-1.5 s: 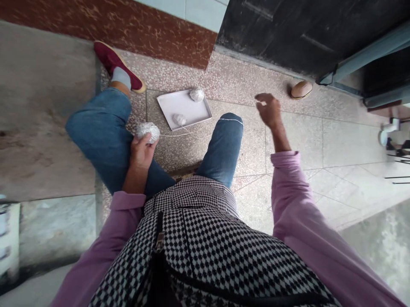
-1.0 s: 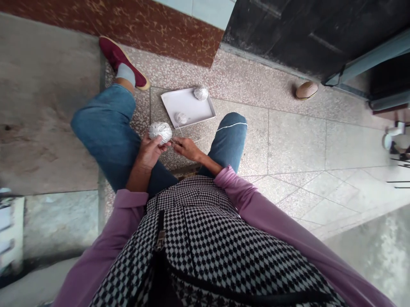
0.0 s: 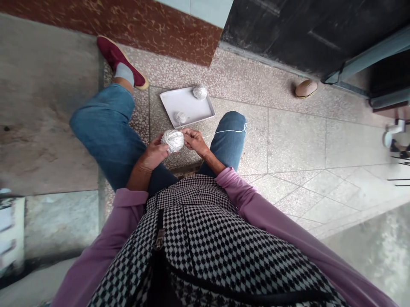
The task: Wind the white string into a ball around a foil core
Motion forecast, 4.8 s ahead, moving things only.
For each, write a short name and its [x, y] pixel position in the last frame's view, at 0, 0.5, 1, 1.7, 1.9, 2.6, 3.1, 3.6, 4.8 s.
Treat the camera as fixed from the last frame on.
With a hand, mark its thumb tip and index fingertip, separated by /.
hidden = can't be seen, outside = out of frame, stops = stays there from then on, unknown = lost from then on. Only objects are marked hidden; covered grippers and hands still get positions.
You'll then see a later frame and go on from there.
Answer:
large white string ball: [173, 141] [174, 138] [176, 141] [170, 139] [176, 144] [144, 128] [137, 126] [141, 128] [144, 128]
left hand: [171, 140]/[168, 135] [172, 142]/[168, 132] [176, 145]/[174, 140] [177, 143]/[168, 137] [178, 147]/[174, 140] [137, 126]/[143, 128] [132, 126]/[137, 125] [136, 125]/[141, 126] [141, 125]/[143, 129]
right hand: [169, 126]/[177, 138] [160, 142]/[175, 138] [165, 152]/[171, 140] [166, 148]/[177, 152] [170, 129]/[183, 138] [178, 143]/[186, 150] [257, 105]/[259, 115] unknown

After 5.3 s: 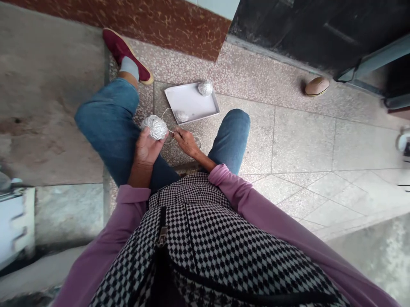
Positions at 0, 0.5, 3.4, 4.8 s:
large white string ball: [154, 127] [167, 132] [17, 160] [28, 140]
left hand: [147, 123]/[151, 122] [173, 133]/[161, 127] [3, 155]/[30, 148] outside/[16, 133]
right hand: [170, 132]/[173, 139] [172, 151]/[180, 152] [296, 96]/[301, 104] [234, 102]/[245, 110]

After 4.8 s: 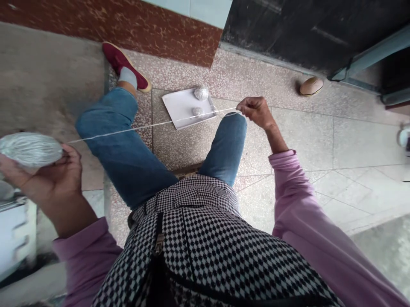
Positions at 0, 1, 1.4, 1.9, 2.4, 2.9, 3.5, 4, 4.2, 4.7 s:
large white string ball: [31, 149] [41, 140] [45, 135] [113, 127] [102, 129] [155, 130] [174, 142] stops
right hand: [228, 105]/[239, 112] [249, 83]/[255, 92] [202, 99]/[207, 98] [174, 132]/[184, 136] [199, 111]/[212, 119] [163, 141]/[162, 135] [170, 128]/[183, 137] [174, 135]/[184, 143] [172, 139]/[184, 148] [170, 141]/[182, 145]

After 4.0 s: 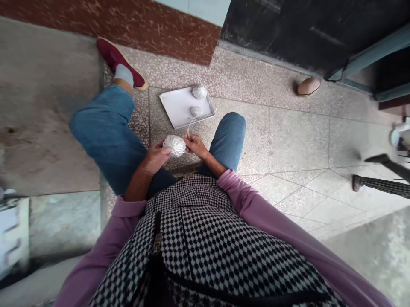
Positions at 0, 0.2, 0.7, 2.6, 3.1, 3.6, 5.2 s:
large white string ball: [174, 146] [170, 144] [171, 145] [187, 128] [196, 118] [180, 106] [184, 125]
left hand: [174, 148]/[174, 141] [169, 143]/[168, 138] [175, 146]/[166, 138] [179, 150]/[178, 151] [177, 147]/[178, 148] [182, 129]/[176, 119] [188, 132]/[183, 130]
right hand: [172, 134]/[182, 142] [170, 139]/[182, 148] [168, 141]/[181, 145] [176, 137]/[182, 120] [184, 126]/[192, 110] [169, 109]/[174, 93] [183, 133]/[177, 114]

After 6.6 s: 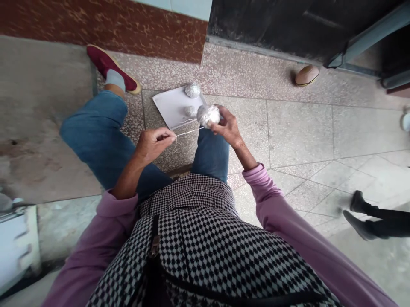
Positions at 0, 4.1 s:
large white string ball: [208, 116] outside
right hand: [202, 122]/[204, 111] outside

